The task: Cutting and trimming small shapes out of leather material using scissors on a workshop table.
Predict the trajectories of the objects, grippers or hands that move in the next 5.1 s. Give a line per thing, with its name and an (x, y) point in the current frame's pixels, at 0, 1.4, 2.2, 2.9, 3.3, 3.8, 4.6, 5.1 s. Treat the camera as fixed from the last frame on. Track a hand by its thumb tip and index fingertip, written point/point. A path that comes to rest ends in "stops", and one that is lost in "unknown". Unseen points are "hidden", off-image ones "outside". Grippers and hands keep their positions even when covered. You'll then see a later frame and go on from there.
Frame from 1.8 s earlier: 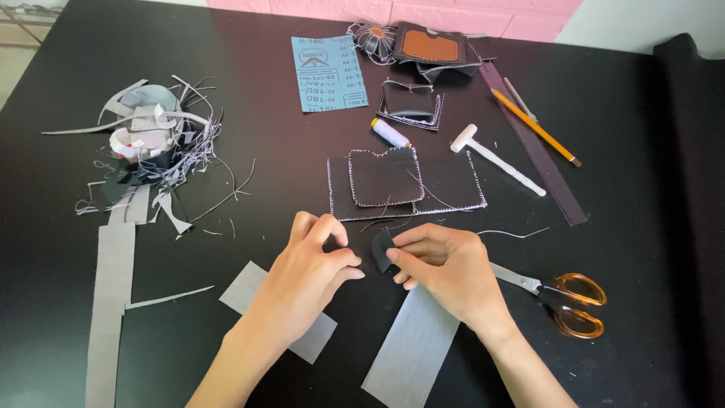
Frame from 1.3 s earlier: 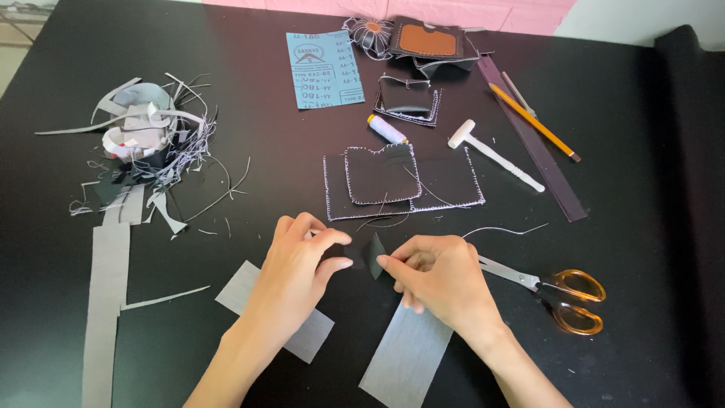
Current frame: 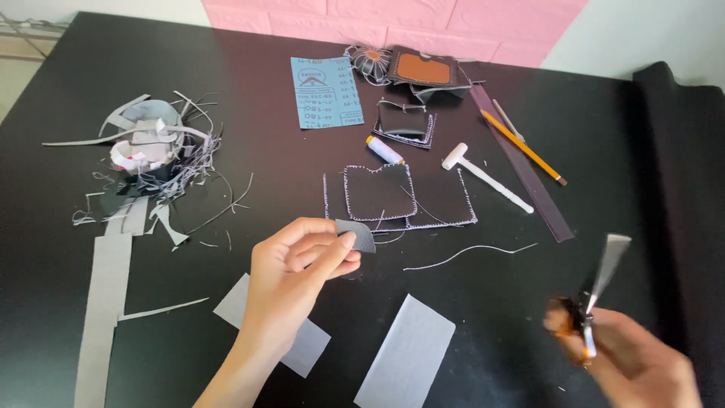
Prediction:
orange-handled scissors: (587, 308) (365, 293) (395, 281) (427, 276) (420, 278) stops
small rounded leather petal: (356, 235) (331, 229) (357, 210) (391, 202) (384, 198) (381, 199) (377, 203) (376, 208)
left hand: (349, 240)/(345, 239) (334, 243)/(337, 235) (358, 225)/(359, 221) (397, 220)/(389, 208) (391, 219)/(383, 206) (381, 215)/(383, 213) (377, 218)/(380, 213) (374, 217)/(378, 210)
right hand: (570, 347)/(563, 313) (376, 318)/(371, 327) (384, 304)/(387, 320) (426, 303)/(399, 307) (418, 305)/(405, 317) (407, 304)/(409, 316) (405, 306)/(408, 322) (407, 307)/(412, 323)

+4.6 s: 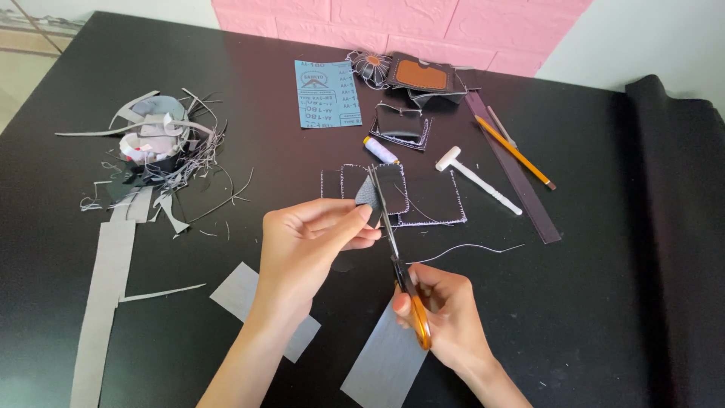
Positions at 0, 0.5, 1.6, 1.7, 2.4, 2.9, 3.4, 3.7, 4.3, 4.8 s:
orange-handled scissors: (401, 269) (402, 269) (387, 266) (359, 264) (239, 245) (308, 220) (391, 241) (391, 252) stops
small rounded leather petal: (369, 197) (368, 202) (353, 217) (324, 215) (205, 221) (233, 210) (355, 193) (374, 182) (368, 185) (366, 185)
left hand: (369, 210)/(373, 206) (366, 210)/(370, 204) (348, 219)/(359, 218) (318, 220)/(327, 215) (193, 214)/(199, 206) (229, 204)/(230, 210) (345, 204)/(338, 179) (367, 195)/(359, 182) (362, 200)/(355, 193) (360, 203)/(353, 193)
right hand: (393, 295)/(397, 313) (395, 296)/(400, 314) (386, 295)/(393, 314) (355, 291)/(366, 308) (224, 262)/(246, 289) (295, 216)/(290, 253) (411, 252)/(353, 268) (401, 270)/(356, 266) (392, 273)/(353, 274) (392, 277)/(356, 280)

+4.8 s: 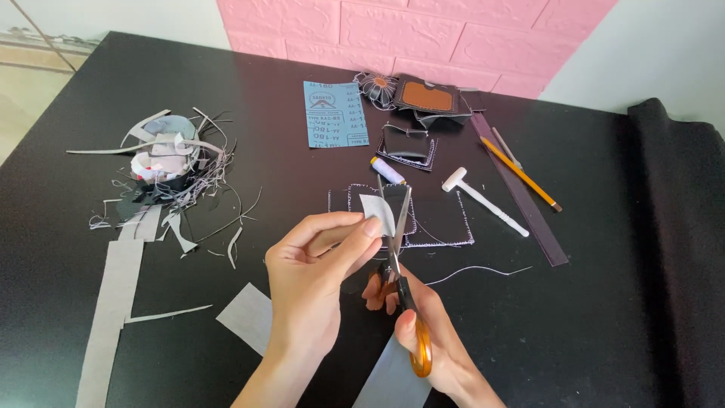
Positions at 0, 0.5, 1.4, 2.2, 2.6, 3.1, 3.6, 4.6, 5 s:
orange-handled scissors: (400, 282) (401, 283) (399, 285) (402, 284) (406, 283) (413, 288) (414, 291) (338, 301) (290, 289)
small rounded leather petal: (378, 212) (382, 217) (372, 213) (373, 219) (374, 223) (380, 237) (375, 241) (292, 270) (244, 263)
left hand: (373, 229)/(365, 219) (377, 233)/(368, 223) (365, 230)/(358, 213) (365, 233)/(360, 209) (365, 237)/(362, 210) (370, 245)/(370, 217) (367, 247)/(368, 220) (283, 273)/(285, 250) (233, 268)/(234, 245)
right hand: (406, 308)/(366, 305) (414, 312)/(366, 304) (396, 313)/(395, 331) (397, 312)/(403, 331) (400, 314)/(407, 329) (415, 321)/(416, 332) (404, 320)/(422, 332) (324, 328)/(379, 326) (276, 313)/(333, 315)

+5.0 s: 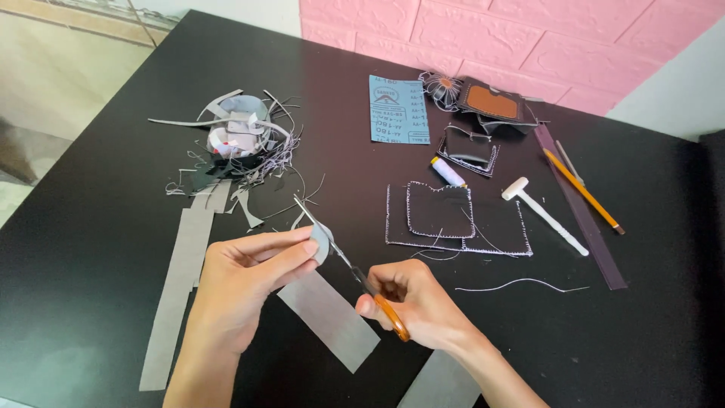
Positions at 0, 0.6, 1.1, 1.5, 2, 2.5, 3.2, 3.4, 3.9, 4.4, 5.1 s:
orange-handled scissors: (359, 275) (328, 269) (312, 261) (390, 228) (502, 252) (530, 265) (587, 329) (584, 369) (595, 361) stops
small rounded leather petal: (319, 244) (295, 237) (283, 227) (318, 226) (437, 302) (447, 294) (427, 265) (420, 259) (393, 247) (388, 240) (413, 262)
small pointed leather petal: hidden hidden hidden hidden hidden hidden hidden hidden (414, 283) (399, 274) (426, 265)
left hand: (311, 247)/(310, 226) (286, 244)/(286, 223) (276, 236)/(274, 218) (316, 240)/(309, 207) (429, 310)/(428, 273) (433, 285)/(444, 288) (421, 280)/(422, 252) (416, 276)/(414, 246) (390, 252)/(388, 236) (385, 256)/(381, 233) (411, 272)/(410, 256)
right hand: (350, 296)/(399, 306) (325, 288)/(363, 310) (306, 274)/(342, 301) (362, 248)/(361, 258) (445, 285)/(433, 272) (461, 291)/(463, 295) (575, 363)/(577, 327) (594, 397)/(585, 358) (603, 376)/(605, 349) (403, 286)/(401, 272) (421, 277)/(421, 263)

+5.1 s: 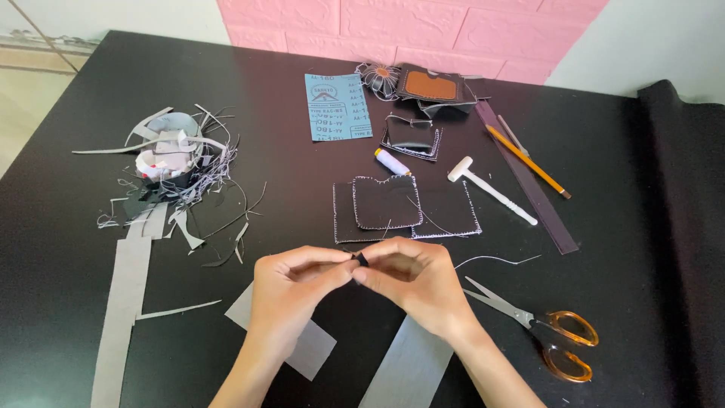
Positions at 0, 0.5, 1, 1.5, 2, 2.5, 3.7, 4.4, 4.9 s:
small pointed leather petal: (362, 260) (376, 250) (372, 255) (375, 249) (369, 250) (370, 252) (361, 259) stops
left hand: (351, 269)/(349, 252) (360, 267)/(359, 250) (359, 264)/(358, 251) (363, 271)/(358, 251) (366, 274)/(359, 251) (369, 275)/(361, 251) (367, 278)/(360, 255) (368, 281)/(357, 252) (362, 278)/(352, 250)
right hand: (360, 272)/(360, 258) (382, 249)/(380, 243) (375, 254)/(374, 248) (380, 249)/(381, 242) (374, 256)/(371, 248) (375, 257)/(372, 247) (369, 271)/(362, 255) (368, 270)/(361, 254) (367, 280)/(364, 256)

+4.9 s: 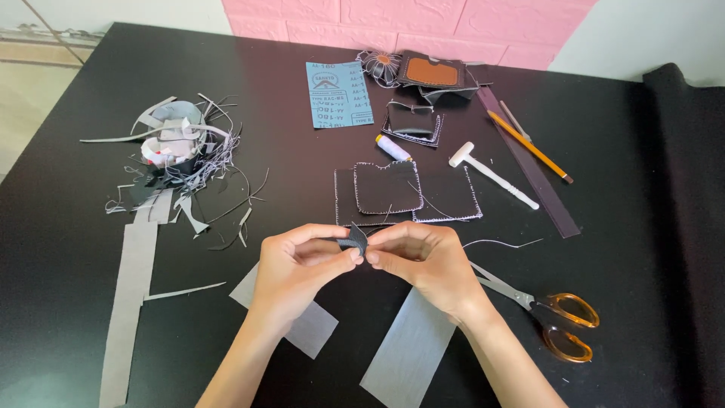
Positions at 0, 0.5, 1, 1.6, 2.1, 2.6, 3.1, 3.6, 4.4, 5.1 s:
small pointed leather petal: (358, 237) (362, 238) (378, 222) (365, 232) (364, 233) (361, 234) (362, 233) (362, 235) (364, 243) (360, 244)
left hand: (362, 258)/(351, 232) (362, 261)/(354, 236) (353, 245)/(349, 235) (360, 254)/(357, 236) (357, 255)/(355, 239) (355, 253)/(353, 238) (357, 255)/(355, 240) (358, 255)/(356, 241) (362, 251)/(356, 240) (354, 254)/(352, 241)
right hand: (366, 261)/(363, 238) (370, 263)/(381, 245) (376, 246)/(391, 226) (367, 256)/(381, 231) (366, 259)/(381, 235) (367, 249)/(380, 229) (363, 254)/(378, 236) (362, 256)/(377, 237) (360, 264)/(384, 239) (378, 246)/(377, 234)

